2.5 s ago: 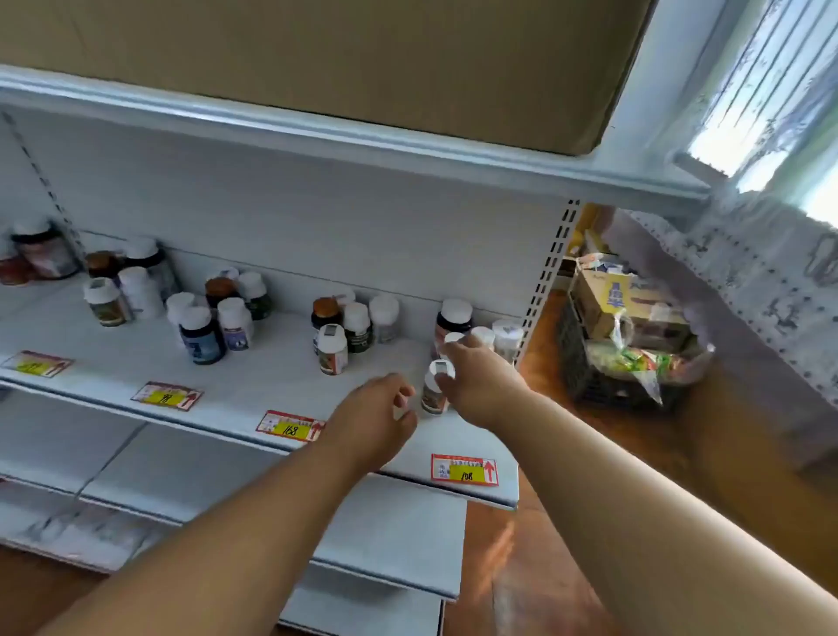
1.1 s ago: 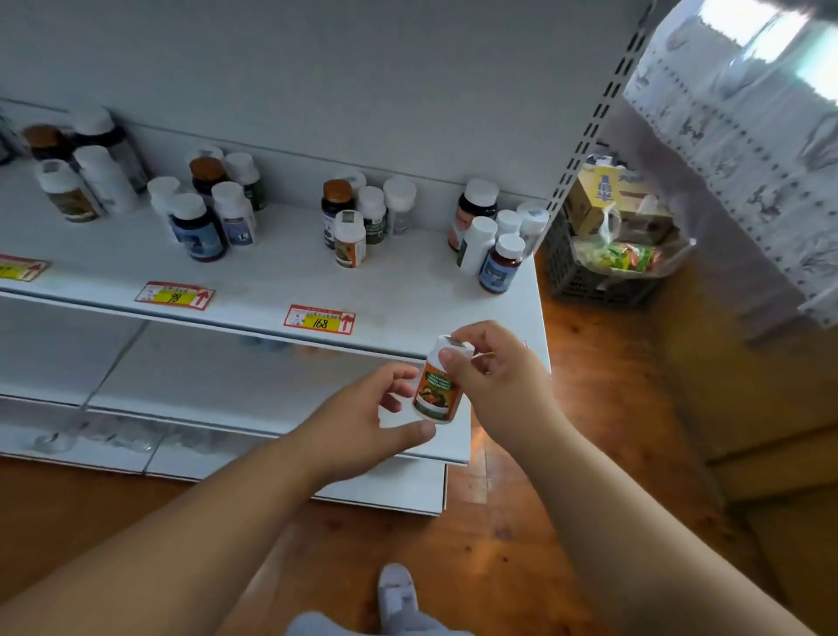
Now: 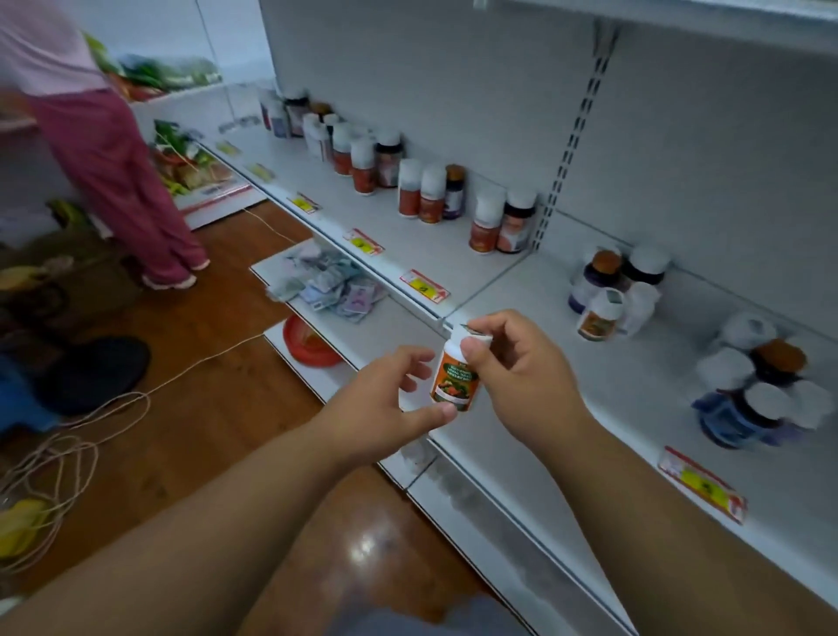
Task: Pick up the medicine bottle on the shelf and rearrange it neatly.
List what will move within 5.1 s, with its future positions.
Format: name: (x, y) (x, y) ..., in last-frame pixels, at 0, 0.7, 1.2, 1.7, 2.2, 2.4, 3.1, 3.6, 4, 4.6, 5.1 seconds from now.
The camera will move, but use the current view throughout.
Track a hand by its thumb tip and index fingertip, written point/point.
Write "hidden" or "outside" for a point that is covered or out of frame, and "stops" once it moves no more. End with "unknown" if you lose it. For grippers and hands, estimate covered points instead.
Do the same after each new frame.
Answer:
small white bottle with orange and green label: (458, 368) (411, 227) (426, 246) (428, 245) (428, 245) (428, 245) (428, 245) (428, 245) (428, 245) (428, 245) (438, 246)
small white bottle with orange and green label: outside outside outside outside outside outside outside outside (712, 433) (476, 277) (449, 259)
left hand: (454, 407)/(436, 350) (400, 253)/(404, 226) (408, 273)/(422, 249) (396, 266)/(404, 243) (581, 437)/(606, 409) (744, 547)/(769, 517) outside outside (764, 487)/(739, 464) (463, 285)/(459, 263) (433, 254)/(457, 227)
right hand: (466, 341)/(468, 334) (405, 210)/(414, 204) (421, 239)/(430, 228) (426, 236)/(447, 216) (660, 451)/(696, 435) (833, 565)/outside outside outside (746, 413)/(747, 401) (470, 262)/(482, 251) (439, 250)/(447, 233)

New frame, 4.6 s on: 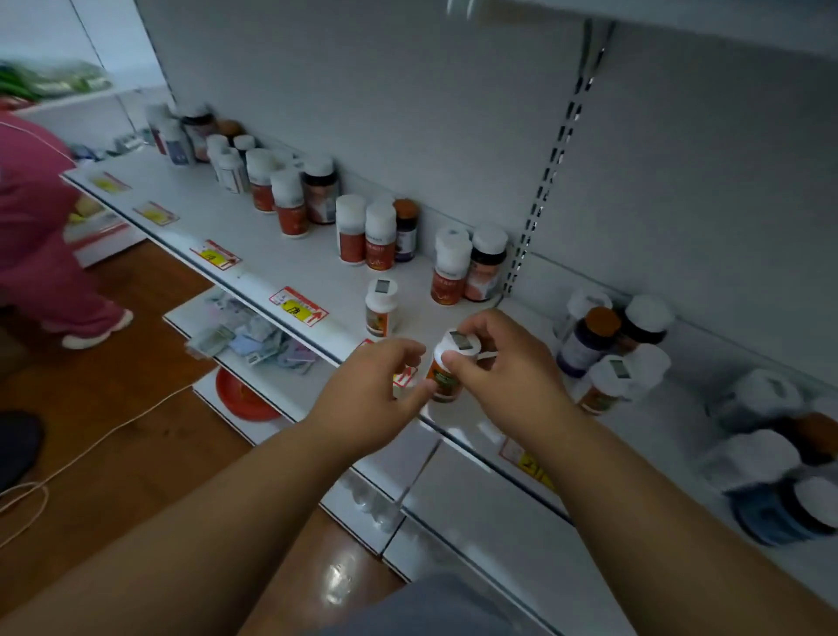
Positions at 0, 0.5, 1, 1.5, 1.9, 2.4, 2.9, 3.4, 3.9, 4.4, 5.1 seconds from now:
small white bottle with orange and green label: (452, 366) (409, 325) (406, 326) (406, 319) stops
dark bottle with blue label and white cap: outside outside outside outside outside outside outside outside (520, 555) (182, 332) (146, 191)
left hand: (437, 383)/(427, 347) (389, 321)/(414, 282) (387, 321)/(403, 292) (449, 370)/(470, 334) outside outside outside outside outside/(479, 541) (187, 372)/(152, 323) (121, 211)/(121, 181)
right hand: (444, 355)/(458, 336) (397, 319)/(405, 296) (388, 321)/(403, 301) (498, 350)/(531, 331) outside outside outside outside (559, 571)/(562, 545) (142, 294)/(149, 283) (118, 159)/(131, 146)

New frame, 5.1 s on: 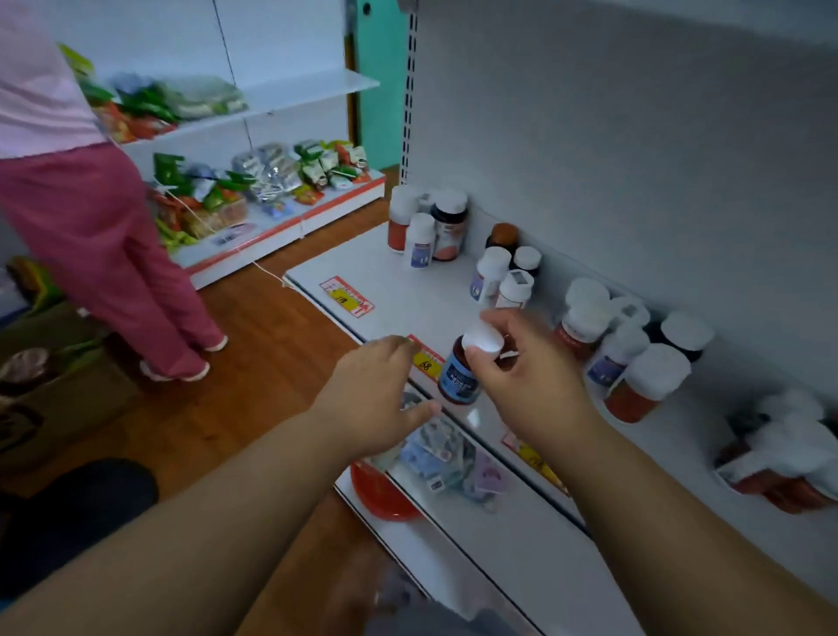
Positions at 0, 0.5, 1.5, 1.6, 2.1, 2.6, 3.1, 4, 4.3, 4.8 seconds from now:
dark bottle with blue label and white cap: (467, 365) (430, 312) (421, 306) (421, 306) hidden hidden hidden hidden hidden hidden
left hand: (442, 400)/(419, 335) (422, 344)/(421, 290) (585, 602)/(609, 549) outside unknown
right hand: (473, 342)/(480, 316) (421, 300)/(433, 278) (654, 602)/(697, 587) outside unknown

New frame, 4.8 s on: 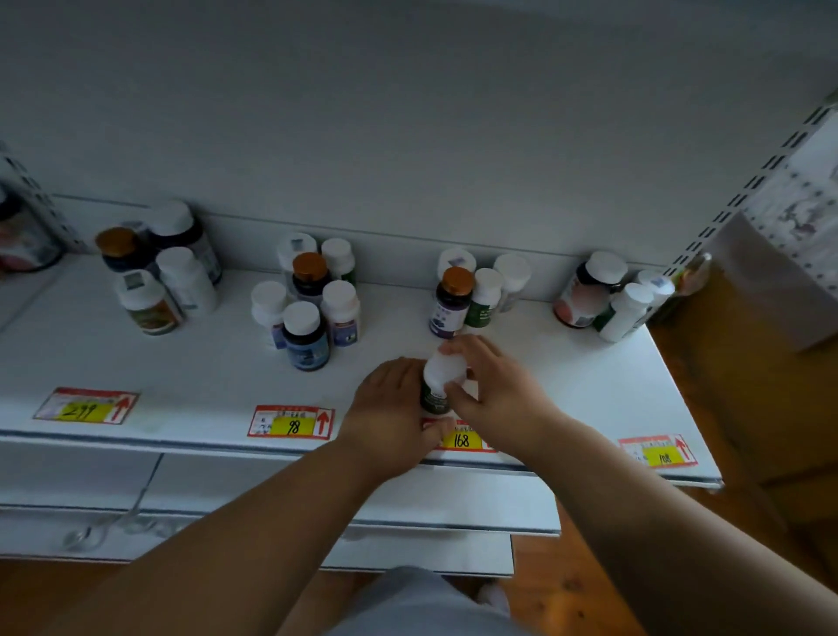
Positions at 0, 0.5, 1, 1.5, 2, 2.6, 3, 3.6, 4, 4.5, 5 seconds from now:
white bottle with green label: (623, 311) (623, 311) (623, 311) (624, 310) (611, 342) (539, 368) (487, 382) (473, 385) stops
white bottle with pale grey label: (651, 294) (651, 294) (651, 294) (651, 294) (651, 294) (651, 294) (651, 294) (651, 294) (651, 294) (645, 308) (649, 365)
left hand: (451, 420)/(426, 370) (429, 424)/(402, 373) (586, 369)/(567, 311) (632, 372)/(607, 334) (586, 363)/(571, 330) (520, 390)/(504, 332) (439, 395)/(463, 349) (470, 400)/(473, 335) (614, 377)/(595, 316) (653, 376)/(622, 334) (667, 406)/(629, 362)
right hand: (449, 385)/(443, 349) (441, 385)/(436, 343) (605, 341)/(608, 314) (628, 303)/(635, 279) (622, 332)/(632, 323) (541, 346)/(560, 326) (484, 386)/(482, 341) (479, 402)/(476, 344) (633, 344)/(638, 318) (649, 307)/(656, 291) (666, 339)/(656, 330)

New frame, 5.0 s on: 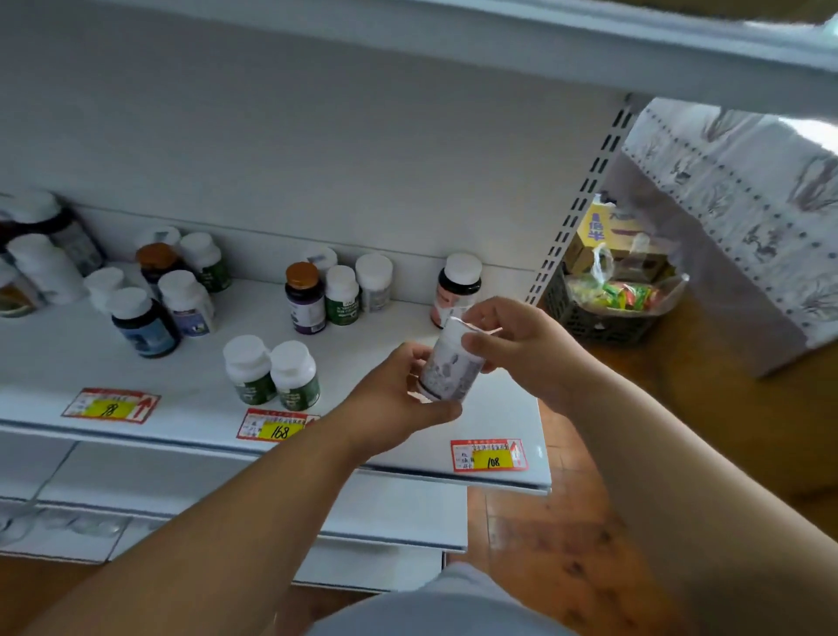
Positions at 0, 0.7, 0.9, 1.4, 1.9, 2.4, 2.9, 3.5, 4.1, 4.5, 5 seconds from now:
white bottle with pale grey label: (452, 361) (444, 394) stops
large dark bottle with pink label and white cap: (456, 290) (456, 290) (456, 290) (451, 299) (415, 300) (99, 386) outside outside stops
left hand: (464, 403)/(444, 359) (446, 416)/(434, 385) (443, 415)/(434, 386) (433, 348)/(422, 321) (412, 338)/(375, 282) (87, 443)/(89, 392) outside outside outside outside (134, 332)/(157, 301)
right hand: (461, 334)/(462, 326) (441, 403)/(434, 363) (433, 403)/(432, 361) (447, 287)/(456, 264) (437, 266)/(441, 239) outside/(29, 302) outside outside outside outside (252, 276)/(282, 261)

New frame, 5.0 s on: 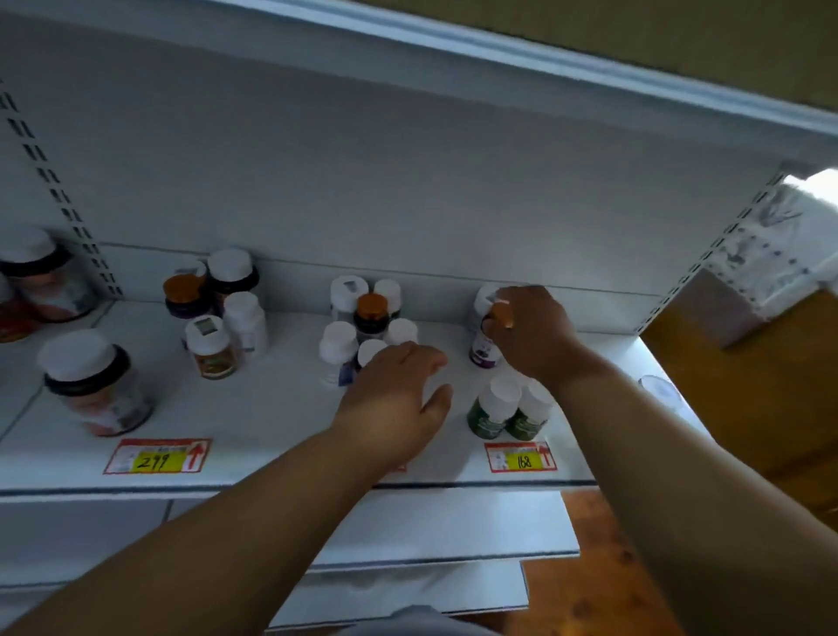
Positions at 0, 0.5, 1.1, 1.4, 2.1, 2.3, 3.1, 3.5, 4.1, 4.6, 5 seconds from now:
purple bottle with orange cap: (488, 337) (475, 336) (340, 390) (326, 398) stops
white bottle with green label: (518, 327) (518, 327) (518, 327) (518, 327) (518, 327) (513, 320) (553, 335) (596, 363) (560, 405) (581, 402) (581, 402)
white bottle with pale grey label: (538, 308) (538, 308) (538, 308) (538, 308) (538, 308) (538, 308) (538, 308) (538, 308) (538, 308) (531, 317) (553, 320)
left hand: (447, 383)/(442, 352) (444, 382)/(447, 356) (337, 433)/(331, 389) (322, 430)/(313, 399) (378, 433)/(372, 392) (444, 407)/(446, 371) (563, 373)/(539, 323) (575, 397)/(558, 344) (539, 412)/(528, 368) (574, 395)/(539, 339) (553, 348)/(526, 310)
right hand: (490, 320)/(499, 303) (491, 317)/(493, 306) (330, 373)/(340, 350) (314, 394)/(321, 373) (428, 358)/(429, 350) (501, 322)/(499, 307) (579, 310)/(583, 296) (617, 339)/(629, 324) (555, 397)/(557, 369) (532, 311)/(537, 293) (579, 304)/(581, 297)

